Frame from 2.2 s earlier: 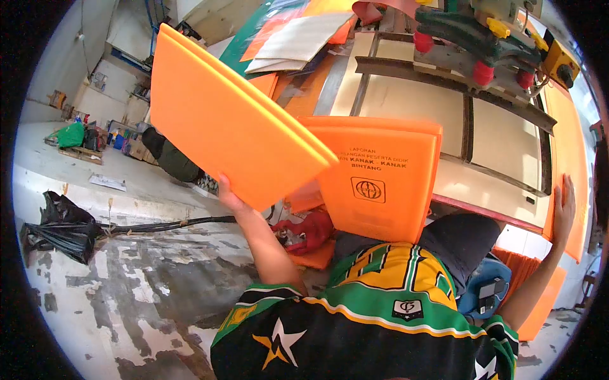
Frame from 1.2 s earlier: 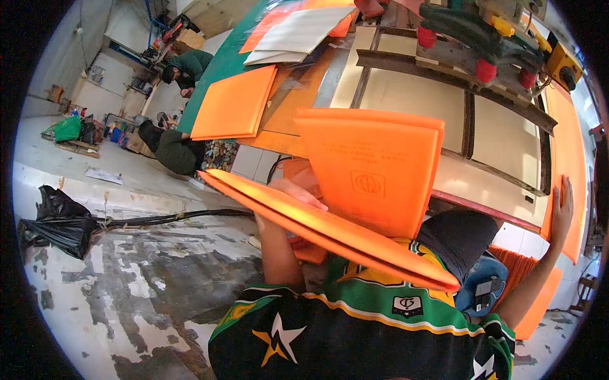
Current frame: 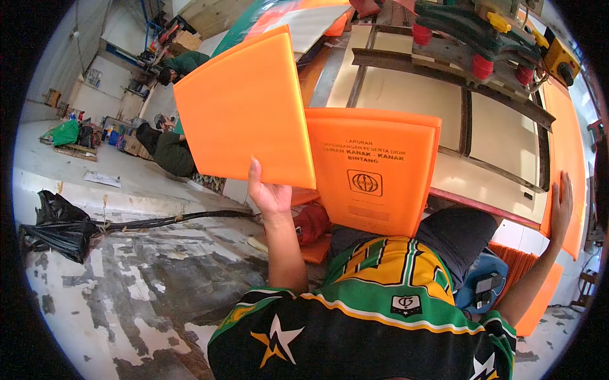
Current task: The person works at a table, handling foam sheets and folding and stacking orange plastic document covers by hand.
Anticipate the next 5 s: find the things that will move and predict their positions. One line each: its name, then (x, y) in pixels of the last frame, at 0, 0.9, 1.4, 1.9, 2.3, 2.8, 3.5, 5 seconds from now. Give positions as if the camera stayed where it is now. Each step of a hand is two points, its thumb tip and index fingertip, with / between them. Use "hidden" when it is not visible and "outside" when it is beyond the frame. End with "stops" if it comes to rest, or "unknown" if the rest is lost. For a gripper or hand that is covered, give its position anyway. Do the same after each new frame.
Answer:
orange document cover: (247, 114) (301, 124) (392, 169) (386, 178) (351, 178) (364, 180) (375, 177) (387, 162)
left hand: (250, 162)/(254, 139) (291, 189)/(288, 159) (345, 212)/(350, 185) (343, 207)/(348, 188) (307, 169)/(302, 160) (331, 172)/(317, 164) (316, 169)/(311, 164) (361, 201)/(359, 176)

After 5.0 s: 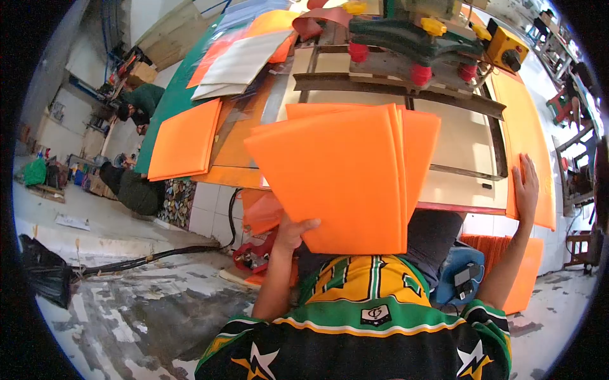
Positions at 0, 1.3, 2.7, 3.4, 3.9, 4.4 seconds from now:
orange document cover: (338, 180) (348, 198) stops
orange document cover: (184, 142) (184, 142) (185, 158) (170, 167) (181, 189) (243, 218)
left hand: (317, 222)/(312, 198) (298, 232)/(303, 212) (183, 198)/(182, 193) (169, 197)/(174, 188) (176, 226)/(178, 206) (212, 234)/(209, 203)

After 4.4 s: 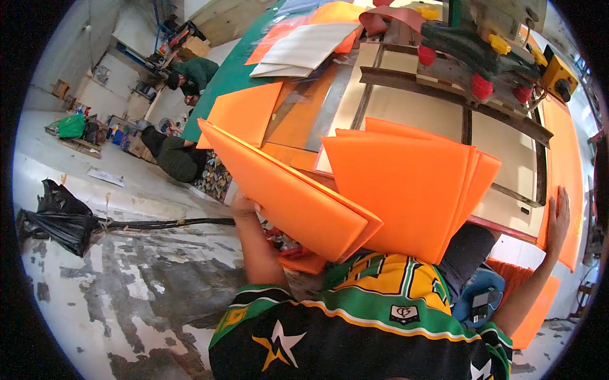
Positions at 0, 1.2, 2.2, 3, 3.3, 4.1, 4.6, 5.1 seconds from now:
orange document cover: (400, 195) (400, 195) (400, 195) (400, 195) (400, 195) (400, 195) (399, 188) (423, 200)
orange document cover with printed logo: (484, 176) (484, 176) (484, 176) (484, 176) (484, 176) (484, 176) (484, 176) (448, 149)
orange document cover: (290, 198) (274, 250) (228, 118) (238, 115) stops
left hand: (255, 208)/(258, 178) (251, 211)/(273, 215) (209, 136)/(214, 132) (236, 136)/(236, 152) (263, 138)/(237, 135) (248, 138)/(229, 133) (344, 169)/(345, 150) (380, 177)/(376, 149)

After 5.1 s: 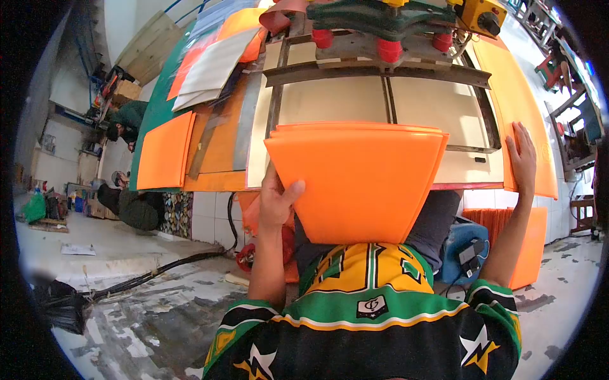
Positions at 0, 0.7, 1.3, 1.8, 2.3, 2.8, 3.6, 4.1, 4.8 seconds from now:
orange document cover: (357, 187) (285, 177) (154, 162) (157, 160) stops
orange document cover with printed logo: (366, 127) (327, 115) hidden hidden hidden hidden hidden hidden hidden
left hand: (300, 180)/(291, 152) (229, 217)/(232, 187) (135, 207)/(141, 194) (142, 189)/(147, 175) (152, 189)/(168, 188) (171, 188)/(188, 187) (198, 343)/outside outside outside

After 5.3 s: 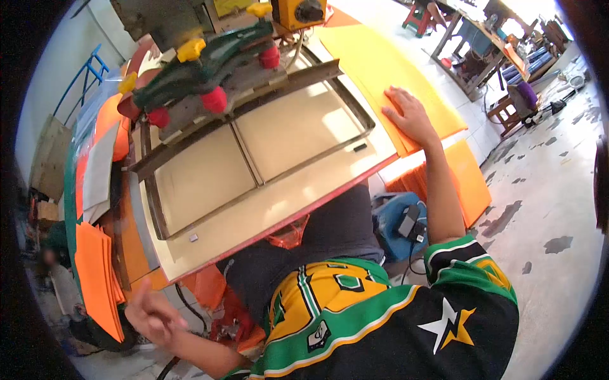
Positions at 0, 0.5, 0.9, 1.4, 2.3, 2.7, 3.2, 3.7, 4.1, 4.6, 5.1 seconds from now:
bunch of white foam sheets with brown backing: (98, 176) (98, 176) (98, 176) (98, 176) (95, 174) (84, 154) (72, 160) (40, 176) (34, 233) (83, 253) (80, 253)
left hand: (150, 326)/(153, 281) (138, 232)/(141, 226) (136, 236)/(141, 231) (133, 232)/(139, 228) (98, 201)/(94, 185) (80, 182)/(75, 174) (67, 192)/(61, 183) unknown
right hand: (386, 109)/(391, 94) (385, 91)/(385, 78) (360, 64)/(364, 54) stops

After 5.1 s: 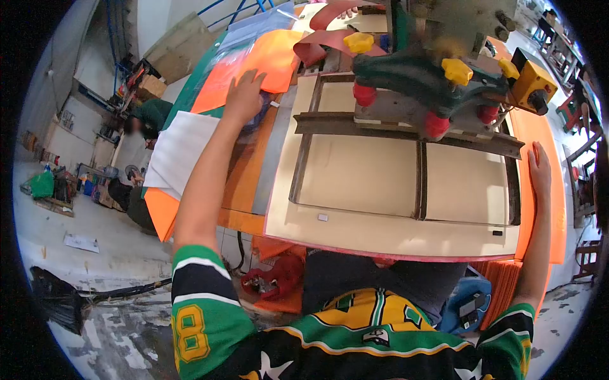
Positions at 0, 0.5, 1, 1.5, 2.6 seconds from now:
thin orange plastic sheet: (269, 59) (276, 57) (212, 56) (263, 74) (338, 238)
left hand: (257, 92)/(262, 72) (257, 76)/(256, 74) (165, 38)/(163, 38) (131, 102)/(118, 99) (381, 322)/(388, 318)

